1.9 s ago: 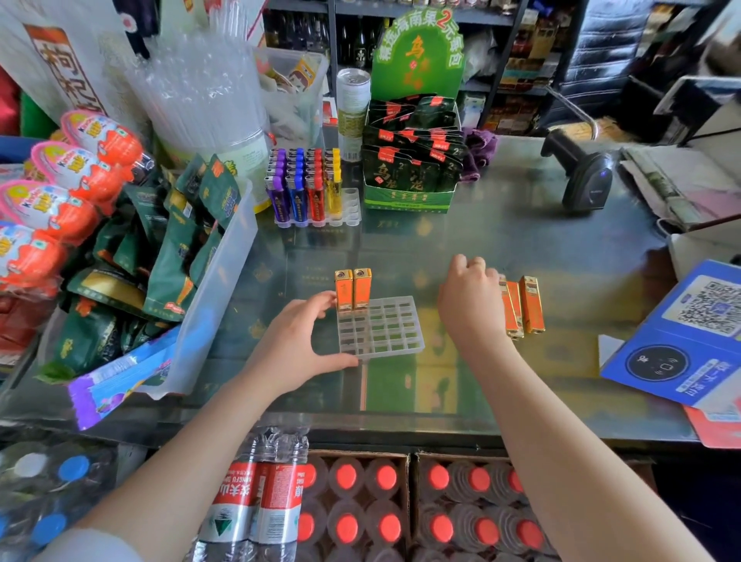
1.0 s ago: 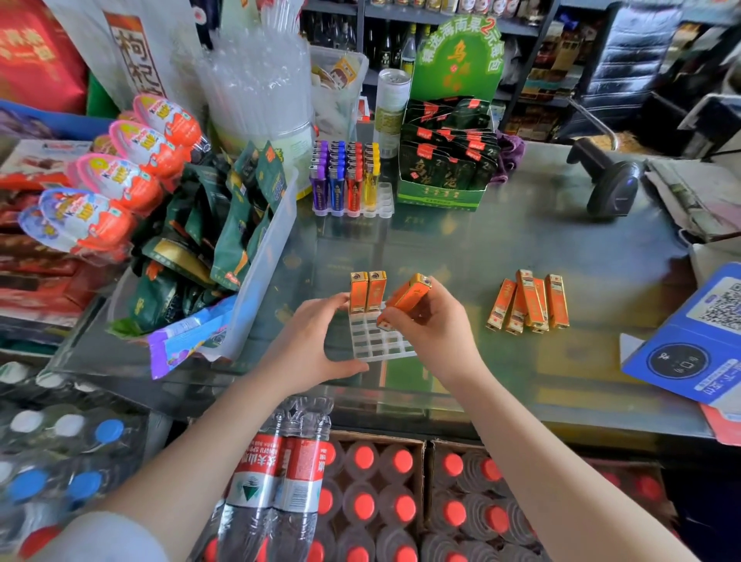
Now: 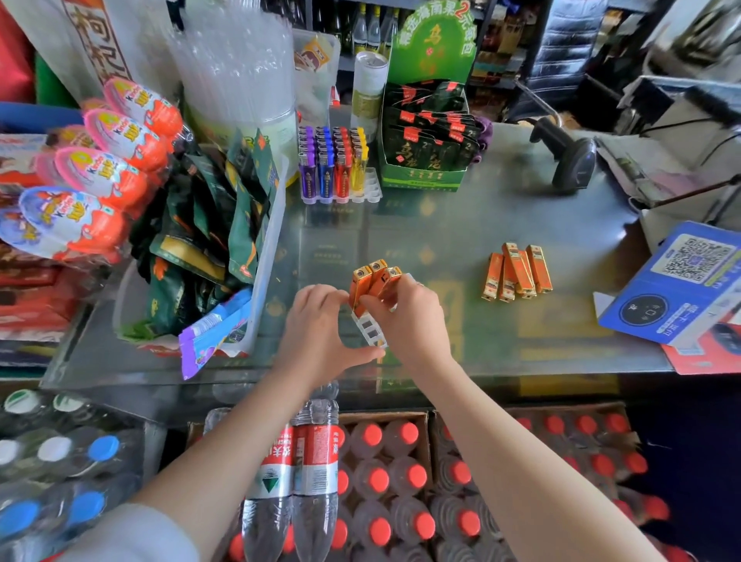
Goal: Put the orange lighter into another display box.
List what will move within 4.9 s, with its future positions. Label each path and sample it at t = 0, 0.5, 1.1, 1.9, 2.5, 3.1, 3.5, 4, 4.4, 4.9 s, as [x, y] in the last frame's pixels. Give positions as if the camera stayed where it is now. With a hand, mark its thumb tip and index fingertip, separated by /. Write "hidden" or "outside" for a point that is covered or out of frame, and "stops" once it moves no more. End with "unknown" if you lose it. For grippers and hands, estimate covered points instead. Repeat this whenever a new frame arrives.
clear plastic grid tray: [373, 327] [413, 314] [451, 318] [439, 329] [445, 321] [445, 323] [439, 326] [441, 327] [437, 325] [452, 315]
orange lighter: [380, 290] [416, 295] stops
orange lighter: hidden hidden [520, 262] [506, 301] [534, 296] [532, 301] [499, 295] [487, 292] [473, 290] [462, 291]
left hand: [386, 346]/[350, 294] [400, 347]/[370, 295] [431, 344]/[408, 288] [431, 352]/[409, 287] [432, 349]/[414, 285] [433, 349]/[418, 287] [432, 350]/[411, 288] [434, 349]/[416, 289] [431, 348]/[410, 284] [434, 344]/[416, 282]
right hand: [364, 291]/[384, 294] [431, 298]/[436, 283] [507, 266]/[509, 273] [450, 305]/[458, 305] [493, 292]/[474, 291] [459, 284]/[451, 296] [451, 297]/[464, 276] [442, 295]/[449, 273] [438, 295]/[446, 293] [484, 271]/[505, 264]

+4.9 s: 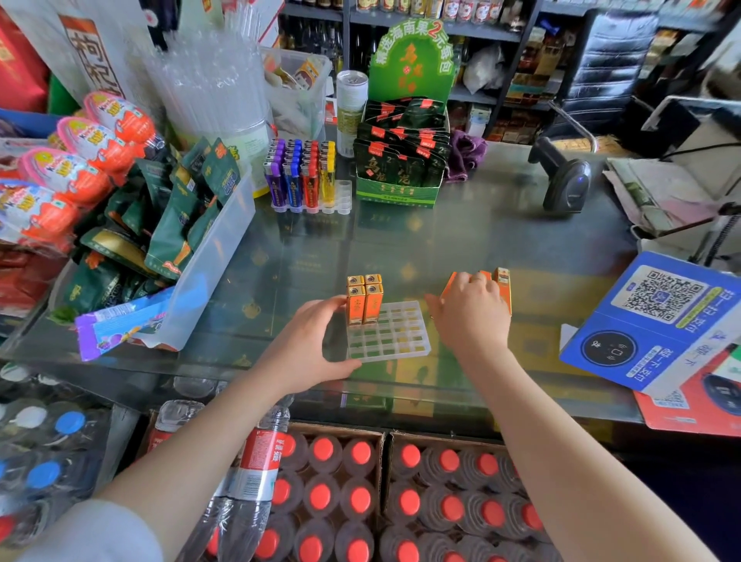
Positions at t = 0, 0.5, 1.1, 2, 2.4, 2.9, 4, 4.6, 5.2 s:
clear plastic grid tray: [388, 331] [374, 338] [379, 337] [354, 345] [377, 322] [406, 332] [382, 345] [375, 344] [368, 344]
orange lighter: [449, 284] [433, 290] [402, 302] [339, 324] [337, 319] [352, 326] stops
orange lighter: [504, 287] [504, 287] [504, 287] [504, 287] [504, 287] [503, 287] [400, 325] [404, 318] [391, 323]
left hand: [364, 360]/[356, 294] [351, 367]/[341, 304] [354, 365]/[345, 301] [357, 366]/[340, 305] [358, 355]/[339, 310] [378, 358]/[370, 300] [373, 368]/[352, 311] [360, 371]/[341, 314] [358, 362]/[344, 306]
right hand: [434, 289]/[462, 285] [442, 292]/[449, 269] [389, 312]/[393, 297] [342, 316]/[369, 322] [339, 320]/[364, 314] [503, 303]/[513, 296] [382, 333]/[389, 330] [399, 332]/[387, 328] [375, 324]/[376, 315]

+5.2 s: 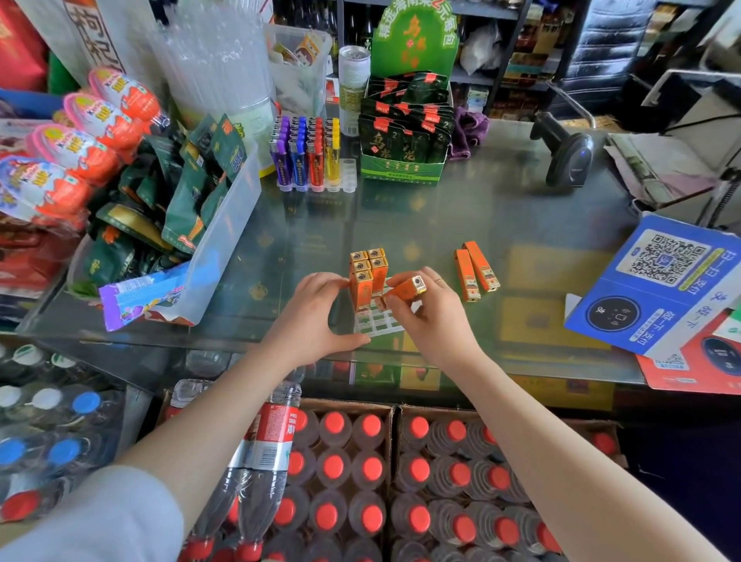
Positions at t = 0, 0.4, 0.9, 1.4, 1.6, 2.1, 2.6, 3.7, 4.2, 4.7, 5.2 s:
clear plastic grid tray: [380, 316] [380, 318] [383, 316] [402, 298] [404, 296] [395, 300] [372, 303] [383, 295] [389, 295] [390, 298] [379, 309]
orange lighter: [404, 291] [385, 287] [385, 278] [390, 271] stops
orange lighter: [482, 267] [482, 267] [482, 267] [477, 257] [478, 256] [453, 259] [380, 298] [358, 290] stops
orange lighter: [467, 275] [467, 275] [467, 275] [467, 275] [467, 275] [467, 275] [467, 275] [467, 275] [448, 261] [425, 270] [385, 280]
left hand: [371, 333]/[354, 280] [370, 332]/[360, 277] [372, 331]/[363, 278] [381, 325]/[371, 262] [382, 323]/[374, 265] [375, 327]/[364, 273] [360, 338]/[337, 281] [365, 329]/[344, 275] [367, 323]/[358, 269] stops
right hand: [387, 294]/[388, 286] [381, 295]/[387, 283] [382, 276]/[389, 267] [492, 269]/[493, 257] [485, 268]/[490, 270] [436, 278]/[442, 261] [372, 297]/[383, 293] [427, 273]/[436, 262] [443, 263]/[451, 263] [424, 282]/[431, 259] [377, 293]/[387, 273]

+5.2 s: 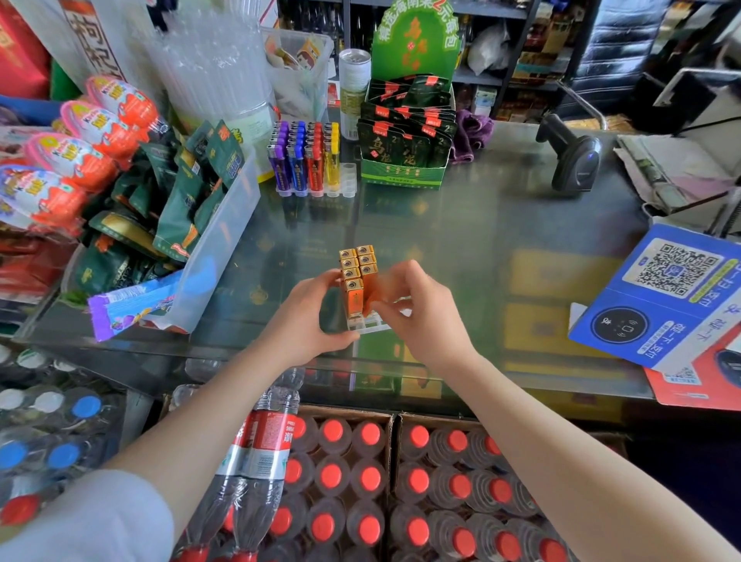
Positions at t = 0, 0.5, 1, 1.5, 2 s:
clear plastic grid tray: [376, 317] [371, 320] [366, 321] [349, 270] [312, 207]
orange lighter: [348, 264] [348, 264] [348, 264] [314, 225] [277, 161]
orange lighter: [367, 261] [367, 261] [341, 234] [321, 213] [275, 143]
orange lighter: [351, 275] [351, 275] [351, 275] [315, 235] [278, 171]
orange lighter: [368, 271] [368, 271] [341, 243] [320, 221] [273, 149]
orange lighter: [354, 297] [354, 297] [354, 297] [317, 259] [280, 193]
orange lighter: [377, 291] [370, 293] [372, 295] [333, 258] [293, 193]
left hand: [363, 333]/[354, 278] [361, 332]/[356, 283] [363, 332]/[353, 278] [321, 292]/[309, 243] [281, 233]/[279, 211]
right hand: [372, 302]/[383, 281] [367, 304]/[386, 286] [359, 309]/[368, 254] [365, 289]/[374, 268] [323, 222]/[338, 201]

